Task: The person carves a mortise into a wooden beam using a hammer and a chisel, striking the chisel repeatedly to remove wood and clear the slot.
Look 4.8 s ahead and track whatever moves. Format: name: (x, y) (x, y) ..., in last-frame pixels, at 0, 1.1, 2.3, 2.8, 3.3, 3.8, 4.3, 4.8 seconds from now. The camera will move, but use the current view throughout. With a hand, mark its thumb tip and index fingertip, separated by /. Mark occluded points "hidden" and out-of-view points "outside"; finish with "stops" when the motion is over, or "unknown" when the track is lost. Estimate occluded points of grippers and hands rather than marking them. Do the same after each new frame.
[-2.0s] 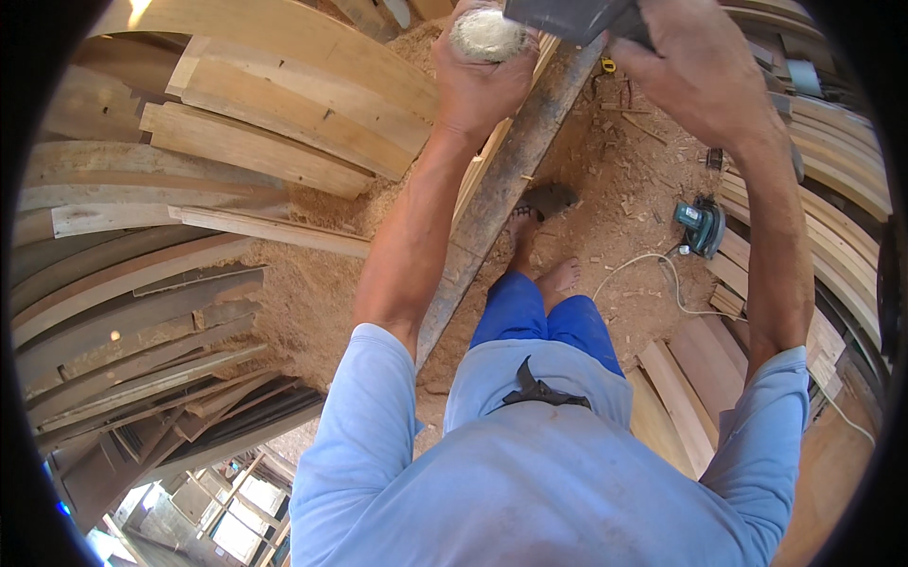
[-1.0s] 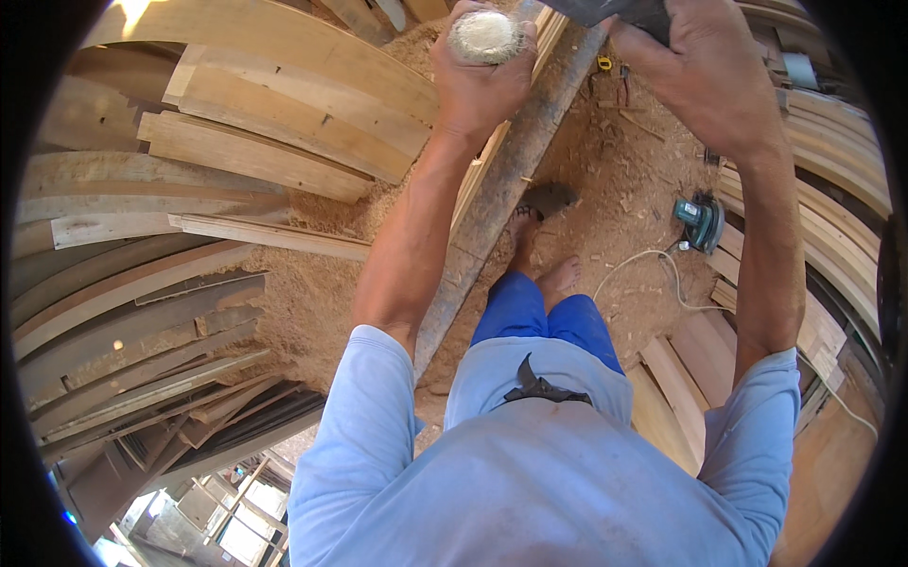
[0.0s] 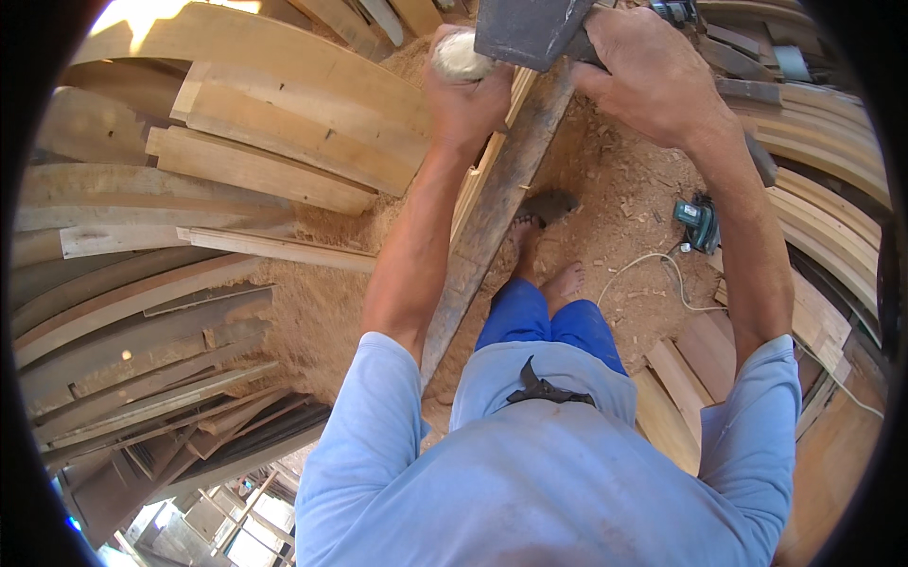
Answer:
steel hammer with dark handle: (546, 31) (644, 264) (637, 160) (640, 118) (643, 64) (627, 42) (556, 64) (498, 205)
chisel with worn handle end: (460, 58) (637, 298) (616, 217) (637, 177) (639, 123) (649, 106) (623, 121) (573, 250)
long grooved wooden beam with mortise: (480, 170) (467, 163) (478, 156) (488, 170) (489, 171) (511, 185) (449, 336) (345, 492)
left hand: (513, 50)/(491, 40) (454, 231)/(422, 199) (454, 234)/(427, 198) (468, 245)/(437, 213) (445, 261)/(467, 267) (468, 286)/(456, 279) (386, 474)/(362, 442) outside
right hand: (592, 64)/(606, 48) (638, 280)/(630, 273) (624, 173)/(615, 161) (628, 129)/(621, 130) (629, 73)/(621, 75) (621, 60)/(612, 58) (568, 93)/(564, 78) (521, 243)/(508, 233)

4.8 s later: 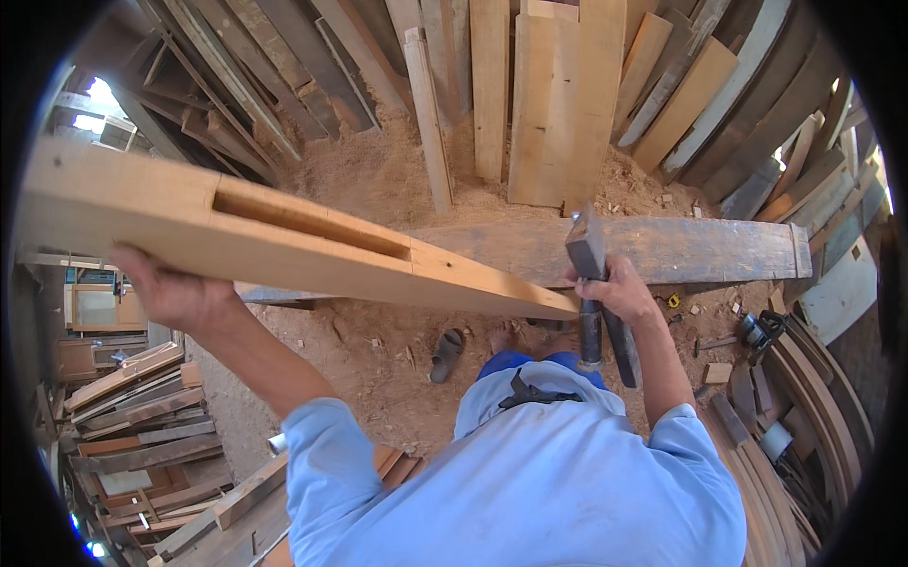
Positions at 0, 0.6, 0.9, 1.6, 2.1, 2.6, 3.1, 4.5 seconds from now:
steel hammer with dark handle: (593, 265) (717, 303) (690, 351) (647, 350) (610, 339) (570, 326) (581, 387) (595, 241)
chisel with worn handle end: (590, 323) (669, 331) (642, 361) (593, 352) (558, 344) (536, 267) (555, 218) (540, 219)
long grooved wooden beam with mortise: (319, 255) (656, 166) (642, 238) (552, 254) (514, 258) (477, 243) stops
left hand: (114, 261)/(124, 216) (613, 193)/(616, 157) (584, 251)/(588, 220) (594, 255)/(601, 239) (491, 260)/(503, 248) (539, 295)/(555, 278) (576, 239)/(568, 227) (552, 241)/(565, 230)
right hand: (581, 290)/(576, 280) (692, 305)/(690, 288) (671, 346)/(669, 338) (633, 337)/(632, 332) (595, 325)/(591, 323) (561, 312)/(552, 312) (554, 339)/(589, 334) (562, 262)/(579, 272)

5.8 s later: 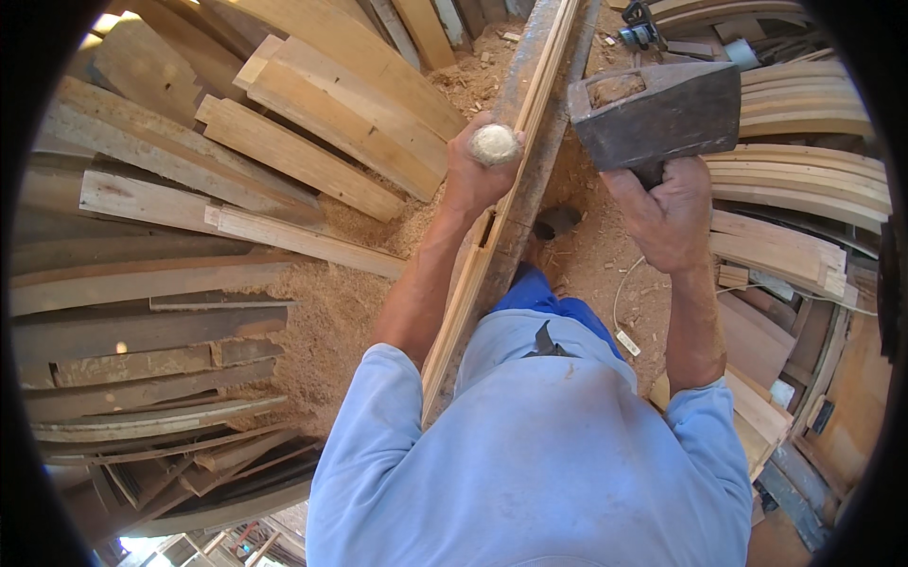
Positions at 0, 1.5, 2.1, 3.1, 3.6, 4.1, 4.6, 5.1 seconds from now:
steel hammer with dark handle: (655, 125) (588, 88) (584, 95) (610, 184) (633, 252) (617, 312) (620, 305) (620, 315)
chisel with worn handle end: (494, 145) (499, 152) (503, 155) (616, 248) (632, 299) (627, 354) (628, 348) (629, 358)
long grooved wooden beam with mortise: (481, 244) (481, 244) (481, 244) (481, 244) (484, 235) (513, 239) (514, 236) (476, 232)
left hand: (521, 136)/(506, 142) (527, 151)/(515, 143) (529, 157)/(519, 142) (645, 265)/(656, 246) (481, 299)/(463, 254) (512, 311)/(487, 265) (513, 312)/(490, 267) (460, 290)/(451, 262)
right hand: (612, 164)/(605, 147) (565, 141)/(584, 135) (570, 143)/(587, 138) (620, 209)/(602, 210) (622, 274)/(619, 271) (607, 333)/(606, 326) (609, 326)/(609, 317) (611, 336)/(613, 327)

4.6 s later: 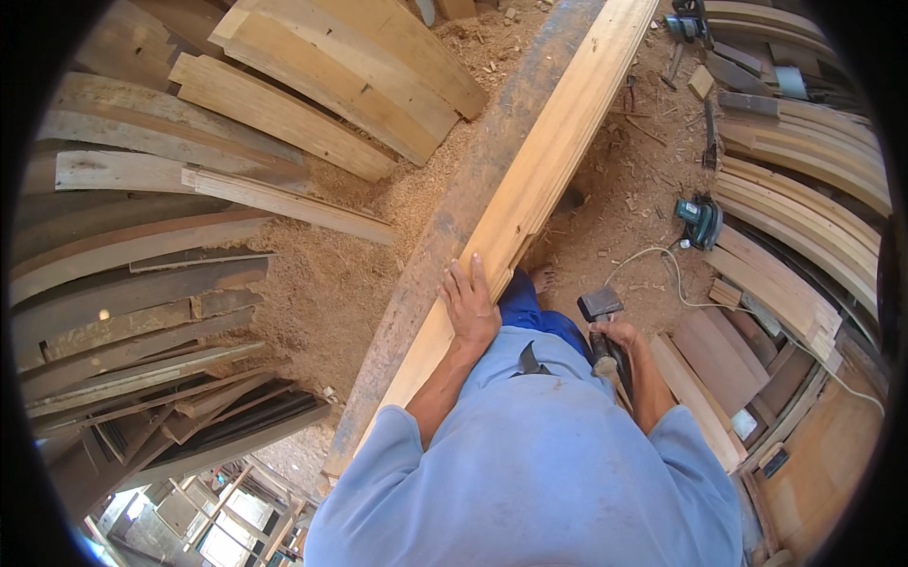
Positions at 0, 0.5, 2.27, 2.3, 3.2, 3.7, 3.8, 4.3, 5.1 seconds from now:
steel hammer with dark handle: (603, 309) (602, 317) (647, 353) (648, 352) (635, 180) (629, 185) (583, 157) (594, 159) (613, 148)
chisel with worn handle end: (602, 354) (601, 361) (523, 140) (522, 141) (508, 163) (521, 147) (510, 166) (513, 142) (518, 144)
long grooved wooden beam with mortise: (504, 231) (463, 220) (448, 264) stops
left hand: (491, 303)/(473, 256) (439, 276)/(434, 241) (552, 157)/(543, 138) (552, 157)/(543, 139) (532, 178)/(532, 150) (535, 164)/(535, 138) (549, 178)/(546, 139) (538, 148)/(540, 124) (540, 161)/(534, 133)
right hand: (587, 328)/(589, 317) (588, 336)/(592, 325) (678, 372)/(716, 283) (685, 379)/(725, 289) (591, 203)/(612, 194) (567, 195)/(610, 173) (583, 185)/(625, 194) (582, 194)/(622, 179) (600, 185)/(615, 168)

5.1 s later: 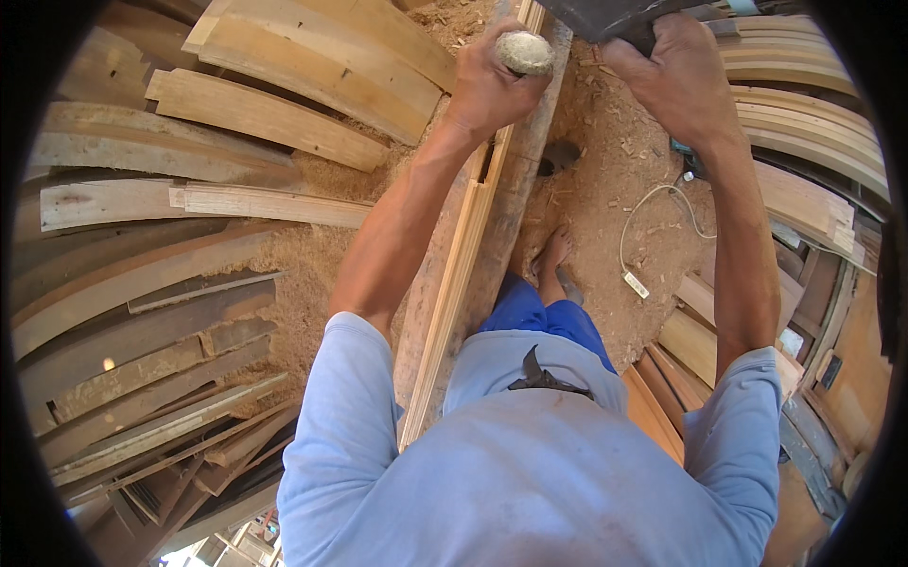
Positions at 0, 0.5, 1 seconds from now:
steel hammer with dark handle: (617, 17) (629, 23) (576, 39)
chisel with worn handle end: (522, 55) (512, 65) (505, 79)
right hand: (619, 49)/(625, 39) (600, 58)/(611, 51) (589, 72)/(591, 53)

